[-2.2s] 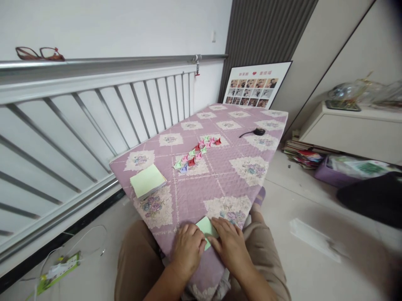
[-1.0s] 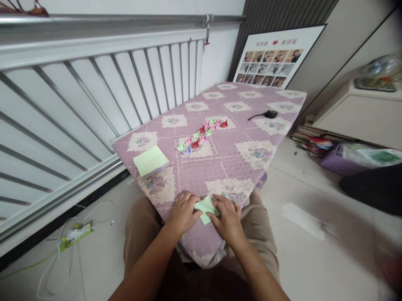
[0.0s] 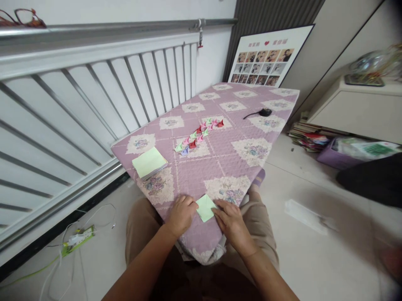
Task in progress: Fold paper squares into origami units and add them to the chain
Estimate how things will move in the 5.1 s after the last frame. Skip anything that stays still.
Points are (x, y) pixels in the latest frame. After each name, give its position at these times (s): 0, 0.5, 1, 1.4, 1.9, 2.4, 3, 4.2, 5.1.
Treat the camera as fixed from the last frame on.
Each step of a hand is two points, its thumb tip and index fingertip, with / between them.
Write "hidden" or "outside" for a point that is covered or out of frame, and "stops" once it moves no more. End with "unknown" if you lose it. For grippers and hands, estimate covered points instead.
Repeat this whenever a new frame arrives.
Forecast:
left hand: (194, 208)/(198, 210) (194, 217)/(204, 212) (196, 225)/(207, 217) (195, 225)/(206, 217) (197, 224)/(206, 216) (196, 225)/(206, 217) (196, 223)/(205, 216) (198, 231)/(205, 218) (202, 230)/(207, 217)
right hand: (217, 213)/(212, 210) (214, 218)/(209, 211) (216, 209)/(214, 200) (212, 205)/(210, 198) (212, 205)/(209, 198) (212, 209)/(210, 208) (212, 217)/(205, 214) (219, 223)/(215, 208) (220, 212)/(216, 205)

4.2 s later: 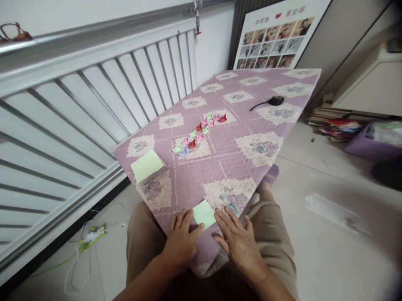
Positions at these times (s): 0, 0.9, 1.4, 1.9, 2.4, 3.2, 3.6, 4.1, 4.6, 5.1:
left hand: (195, 240)/(203, 225) (199, 239)/(204, 225) (198, 239)/(203, 224) (196, 226)/(199, 219) (196, 214)/(195, 205) (197, 214)/(195, 203) (196, 214)/(197, 210) (196, 213)/(198, 211) (196, 213)/(198, 214) (196, 223)/(196, 225)
right hand: (217, 232)/(213, 215) (218, 220)/(215, 212) (206, 213)/(210, 202) (206, 214)/(210, 201) (207, 214)/(209, 202) (206, 215)/(208, 203) (206, 214)/(209, 203) (207, 214)/(207, 214) (211, 213)/(206, 214) (215, 224)/(212, 224)

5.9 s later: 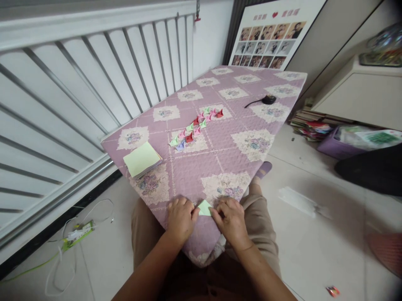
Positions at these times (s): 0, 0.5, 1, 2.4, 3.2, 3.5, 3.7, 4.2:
light green folded paper square: (204, 208) (204, 209) (201, 209) (200, 208) (204, 212) (204, 215) stops
left hand: (196, 208)/(192, 212) (196, 208)/(192, 211) (194, 210)/(192, 210) (195, 205)/(199, 203) (199, 216)/(200, 216) (196, 218)/(200, 221) (196, 221)/(198, 224) (202, 227)/(203, 225)
right hand: (211, 208)/(218, 214) (212, 211)/(208, 204) (203, 228)/(201, 205) (205, 206)/(205, 209) (208, 207)/(207, 211) (213, 214)/(207, 214) (214, 226)/(204, 230) (205, 225)/(209, 231)

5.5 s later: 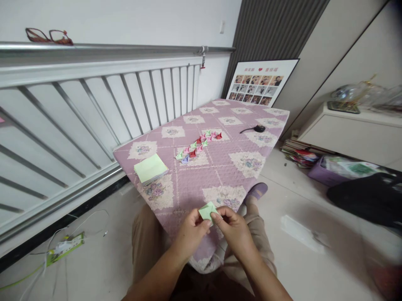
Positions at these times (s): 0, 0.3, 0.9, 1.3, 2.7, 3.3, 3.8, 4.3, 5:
light green folded paper square: (208, 212) (209, 212) (210, 219) (210, 220) (204, 227) stops
left hand: (210, 221)/(209, 215) (212, 221)/(212, 214) (211, 225)/(211, 226) (207, 225)/(206, 229) (203, 216)/(201, 221) (205, 217)/(204, 215) (200, 226)/(203, 226) (197, 224)/(198, 228) (197, 221)/(194, 224)
right hand: (212, 213)/(215, 220) (212, 214)/(215, 221) (214, 210)/(216, 215) (214, 209)/(215, 207) (215, 227)/(217, 233) (212, 231)/(205, 226) (211, 230)/(206, 227) (210, 224)/(209, 226) (210, 218)/(212, 221)

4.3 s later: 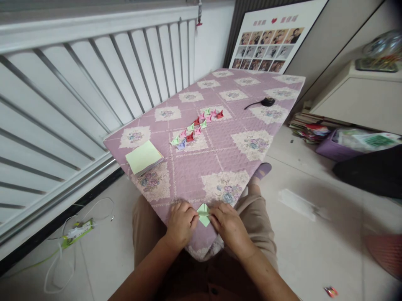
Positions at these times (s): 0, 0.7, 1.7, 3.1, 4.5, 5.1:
left hand: (196, 214)/(197, 218) (196, 211)/(193, 214) (197, 211)/(193, 215) (203, 216)/(205, 211) (193, 222)/(200, 214) (198, 219)/(196, 214)
right hand: (210, 214)/(209, 216) (209, 208)/(212, 211) (209, 207)/(206, 208) (208, 208)/(209, 210) (211, 226)/(204, 210) (210, 227)/(203, 210)

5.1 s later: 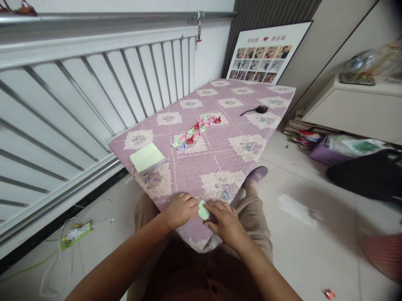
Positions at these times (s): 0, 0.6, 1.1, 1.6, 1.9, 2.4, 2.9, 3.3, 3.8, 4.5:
left hand: (198, 214)/(196, 210) (198, 212)/(197, 211) (198, 213)/(197, 210) (199, 211)/(199, 210) (195, 206)/(198, 208) (195, 206)/(196, 208) (195, 207)/(195, 209) (194, 215)/(199, 210) (196, 225)/(200, 215) (191, 222)/(200, 214)
right hand: (209, 220)/(203, 205) (210, 221)/(203, 207) (208, 220)/(204, 207) (207, 217)/(203, 206) (208, 208)/(207, 212) (206, 206)/(207, 211) (208, 208)/(207, 212) (211, 215)/(203, 209) (203, 224)/(197, 212) (204, 208)/(203, 204)

